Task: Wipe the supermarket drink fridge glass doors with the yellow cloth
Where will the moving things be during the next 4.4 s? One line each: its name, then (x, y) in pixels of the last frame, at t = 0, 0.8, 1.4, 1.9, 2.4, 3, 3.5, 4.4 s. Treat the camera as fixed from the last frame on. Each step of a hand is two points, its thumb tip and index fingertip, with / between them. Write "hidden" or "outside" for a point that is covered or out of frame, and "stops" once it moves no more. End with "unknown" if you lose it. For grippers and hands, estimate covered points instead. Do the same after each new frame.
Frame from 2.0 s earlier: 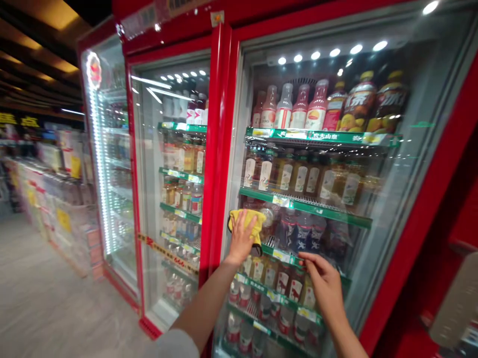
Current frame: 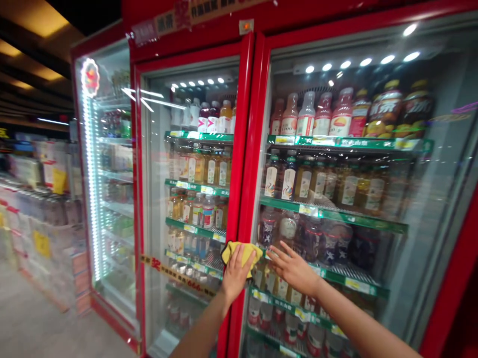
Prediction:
yellow cloth with dark backing: (242, 256) (243, 234) (259, 234) (281, 228) (305, 224) (325, 235) (361, 238) (433, 241)
left hand: (242, 265)/(256, 251) (249, 244)/(255, 229) (264, 242)/(268, 225) (287, 239)/(297, 227) (311, 239)/(329, 229) (335, 255)/(355, 244) (367, 253)/(398, 254) (444, 263)/outside
right hand: (273, 270)/(270, 265) (279, 267)/(276, 263) (291, 266)/(289, 265) (311, 264)/(305, 257) (352, 268)/(340, 258) (400, 284)/(379, 271) (440, 288)/(411, 266) outside

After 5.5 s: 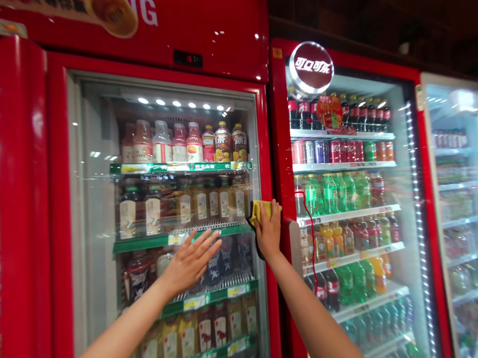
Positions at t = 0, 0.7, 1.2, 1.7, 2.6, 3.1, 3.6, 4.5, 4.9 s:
yellow cloth with dark backing: (263, 218) (243, 240) (229, 243) (202, 258) (155, 244) (120, 254) (100, 241) (64, 320) (67, 256)
left hand: (207, 260)/(223, 244) (203, 252)/(212, 235) (181, 262)/(189, 243) (137, 294)/(149, 266) (66, 316)/(75, 285) (43, 330)/(47, 299) (32, 342)/(33, 307) outside outside
right hand: (256, 223)/(259, 206) (238, 250)/(233, 236) (226, 258)/(213, 248) (193, 281)/(182, 269) (141, 263)/(131, 251) (107, 272)/(95, 261) (75, 262)/(66, 256) (49, 350)/outside (55, 274)/(32, 271)

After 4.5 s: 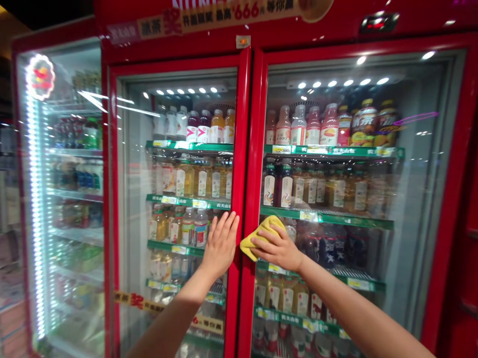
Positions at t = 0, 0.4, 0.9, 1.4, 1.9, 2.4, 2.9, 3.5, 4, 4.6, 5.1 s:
yellow cloth with dark backing: (262, 237) (258, 197) (260, 187) (270, 218) (275, 202) (292, 200) (310, 212) (360, 188) (395, 202) (430, 214) (429, 212)
left hand: (231, 236)/(239, 218) (230, 236)/(238, 217) (232, 232)/(236, 212) (230, 235)/(239, 216) (247, 231)/(258, 213) (264, 232)/(275, 216) (280, 237)/(287, 221) (317, 235)/(329, 219) (344, 238)/(356, 222) (383, 247)/(403, 232) (389, 234)/(412, 219)
right hand: (259, 250)/(251, 250) (254, 206)/(244, 201) (254, 198)/(244, 190) (263, 230)/(255, 223) (268, 213)/(259, 208) (283, 213)/(273, 204) (300, 224)/(291, 213) (347, 201)/(337, 187) (377, 214)/(370, 198) (420, 225)/(416, 204) (422, 221)/(421, 200)

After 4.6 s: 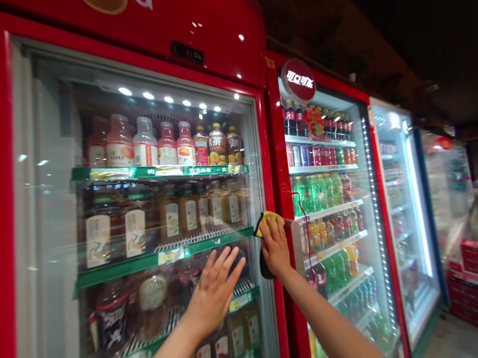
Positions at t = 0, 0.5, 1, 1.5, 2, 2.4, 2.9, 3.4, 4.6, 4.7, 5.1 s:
yellow cloth with dark backing: (268, 229) (267, 228) (260, 194) (244, 193) (221, 197) (207, 189) (170, 199) (113, 204) (22, 184) (21, 191) (19, 177)
left hand: (236, 284)/(246, 261) (238, 267)/(249, 246) (230, 272)/(243, 251) (209, 262)/(217, 240) (162, 271)/(178, 246) (115, 285)/(134, 255) (62, 315)/(80, 280) (24, 343)/(62, 299) (4, 344)/outside (4, 344)/outside (2, 343)/outside
right hand: (266, 240)/(258, 223) (267, 236)/(260, 219) (252, 205)/(246, 190) (233, 206)/(225, 193) (205, 211)/(195, 199) (188, 201)/(179, 187) (147, 215)/(132, 201) (82, 218)/(65, 213) (4, 203)/outside (5, 216)/outside outside

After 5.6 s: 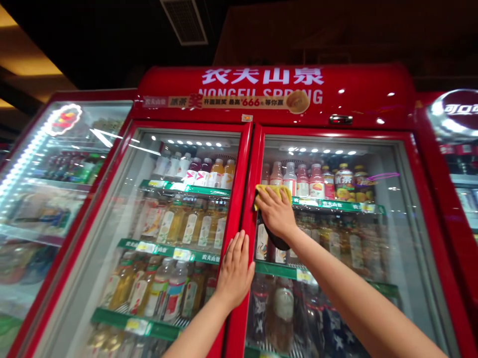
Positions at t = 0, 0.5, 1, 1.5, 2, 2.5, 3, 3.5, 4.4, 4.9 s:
yellow cloth with dark backing: (273, 201) (276, 203) (293, 199) (326, 193) (373, 194) (408, 200) (419, 216) (415, 207) (376, 174) (354, 173)
left hand: (251, 261)/(249, 238) (253, 248)/(251, 225) (269, 246)/(272, 221) (290, 232)/(295, 211) (317, 235)/(322, 214) (353, 245)/(355, 222) (382, 255)/(389, 233) (388, 257)/(393, 236) (353, 243)/(360, 226) (314, 227)/(323, 209)
right hand: (260, 211)/(253, 202) (264, 215)/(258, 203) (280, 209)/(273, 196) (311, 203)/(305, 189) (355, 199)/(351, 185) (389, 205)/(383, 189) (407, 221)/(401, 204) (411, 207)/(410, 192) (355, 179)/(355, 164) (336, 181)/(335, 166)

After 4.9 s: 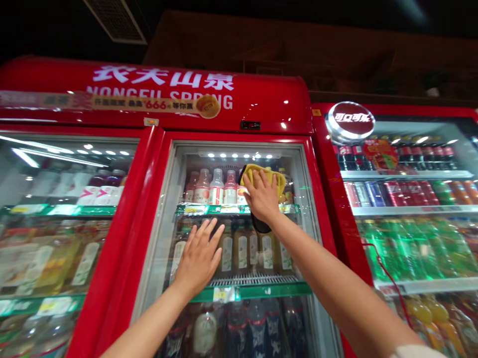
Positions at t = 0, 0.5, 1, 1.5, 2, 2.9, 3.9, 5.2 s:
yellow cloth with dark backing: (262, 183) (243, 178) (224, 177) (198, 181) (158, 216) (180, 188) (210, 197) (287, 176)
left hand: (217, 248)/(225, 226) (176, 257)/(186, 235) (149, 264)/(161, 241) (149, 266)/(146, 242) (134, 270)/(116, 248) (134, 258)/(120, 232) (145, 250)/(140, 225) (249, 240)/(249, 220)
right hand: (247, 192)/(245, 176) (226, 184)/(224, 171) (208, 176)/(205, 166) (179, 187)/(177, 176) (143, 235)/(129, 232) (164, 194)/(159, 183) (191, 201)/(191, 186) (271, 177)/(272, 164)

